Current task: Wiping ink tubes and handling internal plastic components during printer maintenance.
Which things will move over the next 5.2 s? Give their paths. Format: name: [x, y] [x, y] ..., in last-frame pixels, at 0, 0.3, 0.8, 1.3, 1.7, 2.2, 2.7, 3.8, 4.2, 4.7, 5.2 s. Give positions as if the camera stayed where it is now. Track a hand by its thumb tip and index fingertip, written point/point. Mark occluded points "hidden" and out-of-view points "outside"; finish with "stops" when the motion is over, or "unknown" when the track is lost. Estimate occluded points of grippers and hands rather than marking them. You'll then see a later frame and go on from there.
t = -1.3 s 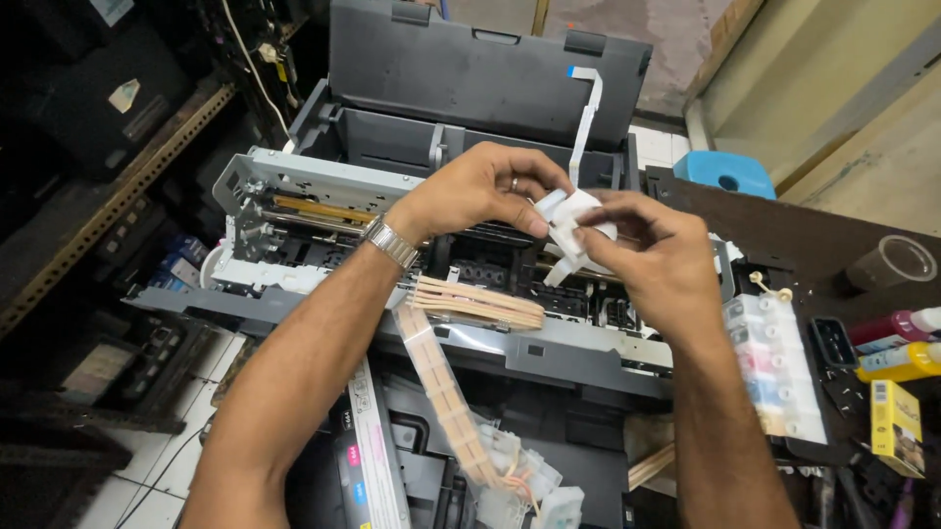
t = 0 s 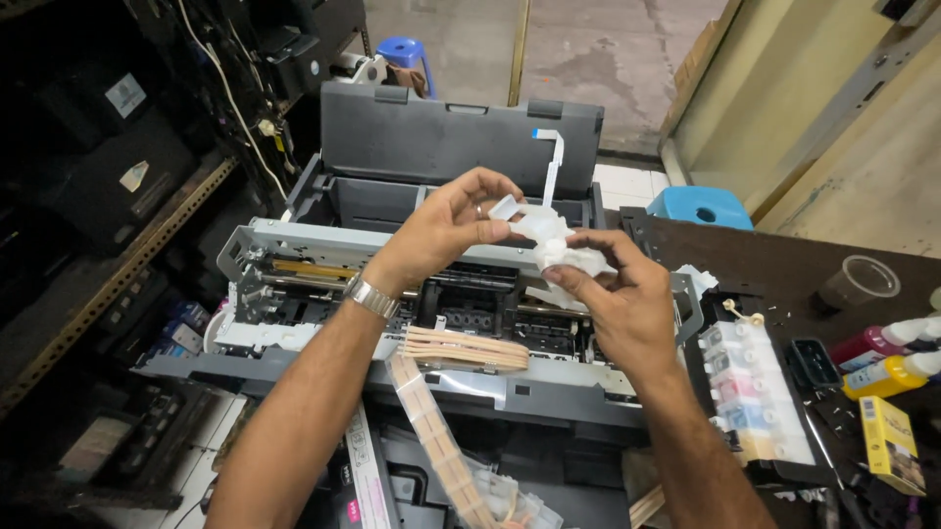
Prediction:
white plastic printer bracket: [535, 228] [532, 243] [539, 244] [541, 254] [534, 226] [554, 253] [547, 247] [553, 256] [568, 252] [562, 247] [559, 247]
crumpled white tissue: [570, 266] [558, 271] [592, 260] [589, 265] [609, 246] [603, 260] [589, 247] [597, 259] [610, 254] [618, 257] [625, 257]
left hand: [513, 228]/[520, 190] [530, 272]/[546, 221] [524, 268]/[530, 220] [539, 282]/[538, 239] [528, 255]/[511, 227] [543, 288]/[528, 248] [548, 288]/[541, 251] [540, 233]/[545, 237] [541, 222]/[559, 226] [545, 277]/[567, 207] [537, 267]/[558, 219]
right hand: [559, 266]/[568, 244] [554, 273]/[564, 251] [580, 265]/[589, 249] [572, 266]/[586, 265] [599, 248]/[610, 253] [589, 247]/[612, 254] [572, 257]/[584, 245] [573, 255]/[592, 246] [581, 250]/[604, 250] [597, 242]/[616, 246] [605, 247]/[632, 230]

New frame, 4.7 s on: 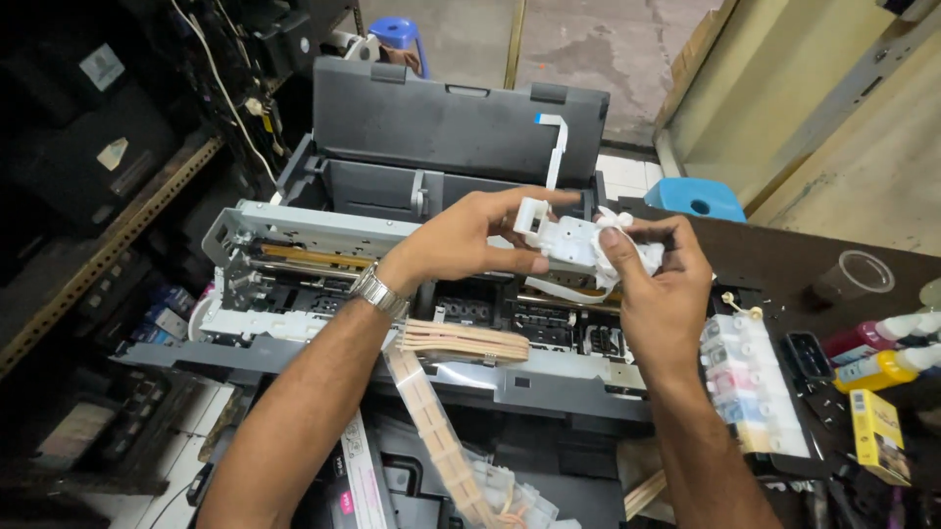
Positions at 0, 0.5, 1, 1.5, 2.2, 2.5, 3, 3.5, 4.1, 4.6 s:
crumpled white tissue: [623, 248] [631, 248] [697, 246] [666, 263] [593, 259] [596, 259] [577, 247] [587, 250] [594, 237] [596, 233]
right hand: [602, 232]/[621, 237] [611, 237]/[639, 220] [697, 225]/[711, 219] [672, 252]/[666, 221] [577, 250]/[570, 241] [570, 245]/[578, 236] [569, 253]/[571, 227] [571, 247]/[571, 232] [583, 234]/[585, 205] [584, 236]/[586, 219]

